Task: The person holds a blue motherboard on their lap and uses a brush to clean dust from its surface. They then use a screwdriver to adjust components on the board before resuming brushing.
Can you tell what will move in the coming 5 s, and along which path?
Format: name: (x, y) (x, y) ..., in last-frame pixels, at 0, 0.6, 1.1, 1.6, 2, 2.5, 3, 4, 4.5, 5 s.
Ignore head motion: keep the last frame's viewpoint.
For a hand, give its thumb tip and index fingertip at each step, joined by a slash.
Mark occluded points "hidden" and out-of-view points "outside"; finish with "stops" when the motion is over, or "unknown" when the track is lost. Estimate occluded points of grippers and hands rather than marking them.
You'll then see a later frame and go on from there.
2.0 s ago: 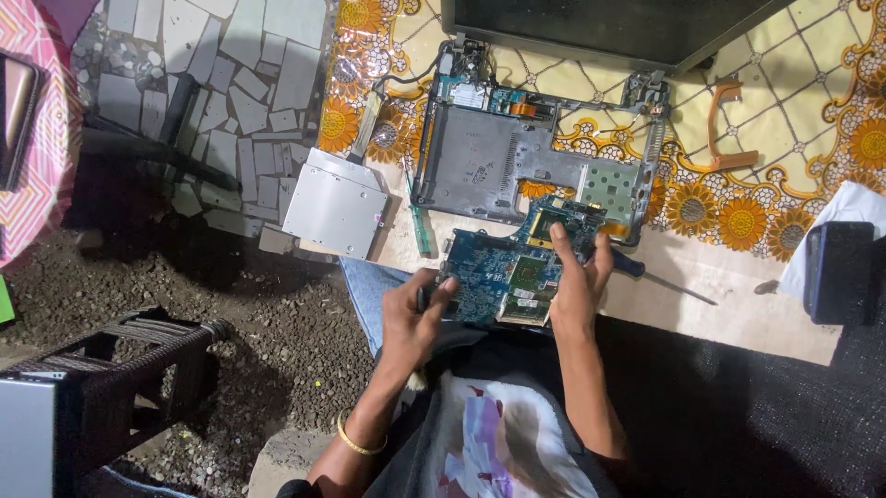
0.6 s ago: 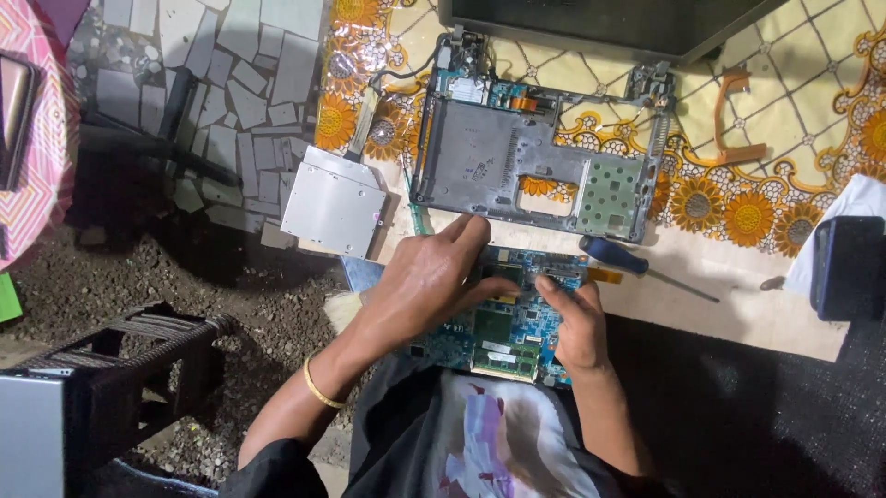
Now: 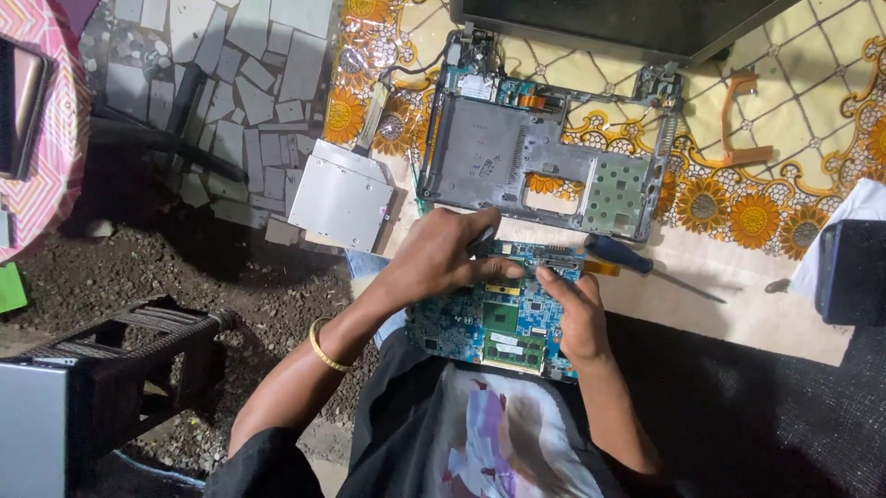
blue laptop motherboard: (501, 307) (506, 295) (516, 279) (521, 271) (533, 272) (533, 268) (534, 274) (536, 290) (528, 283) (534, 272)
black-handled paintbrush: (480, 245) (405, 256) (478, 314) (505, 306) (511, 290) (513, 333) (450, 356) (459, 289) (499, 273) (500, 312)
left hand: (515, 275)/(481, 252) (308, 278)/(358, 253) (470, 328)/(469, 336) (504, 305)/(518, 297) (506, 316)/(515, 298) (498, 375)/(506, 357) (476, 319)/(492, 330) (474, 257)/(492, 249) (473, 295)/(502, 281) (469, 330)/(493, 324)
right hand: (531, 263)/(533, 278) (547, 238)/(571, 263) (579, 259)/(573, 257) (557, 232)/(567, 257) (581, 245)/(586, 230) (600, 246)/(590, 245) (595, 246)/(583, 265) (585, 266)/(588, 262) (586, 250)/(586, 264) (601, 267)/(588, 270)

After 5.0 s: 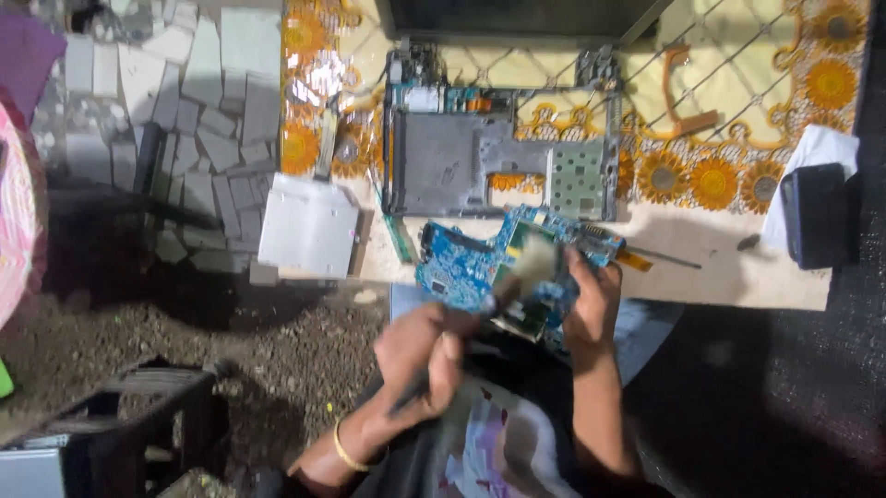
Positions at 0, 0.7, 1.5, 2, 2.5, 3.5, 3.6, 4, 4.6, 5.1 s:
blue laptop motherboard: (512, 270) (527, 247) (532, 259) (516, 257) (493, 268) (491, 276) (492, 277) (494, 277) stops
black-handled paintbrush: (478, 313) (523, 327) (452, 336) (450, 336) (420, 324) (420, 327) (419, 327) (420, 326) (421, 318) (422, 303)
left hand: (449, 336)/(473, 326) (498, 326)/(525, 333) (461, 276)/(479, 296) (478, 280)/(458, 316) (457, 292)/(435, 319) (457, 292)/(431, 316) (458, 293)/(431, 318) (457, 289)/(430, 315) (452, 289)/(426, 317) (467, 306)/(434, 325)
right hand: (575, 253)/(564, 259) (548, 289)/(590, 267) (620, 275)/(622, 257) (631, 322)/(608, 271) (580, 289)/(593, 244) (574, 287)/(584, 255) (575, 286)/(583, 256) (574, 287)/(579, 253) (571, 289)/(577, 255) (567, 284)/(570, 262)

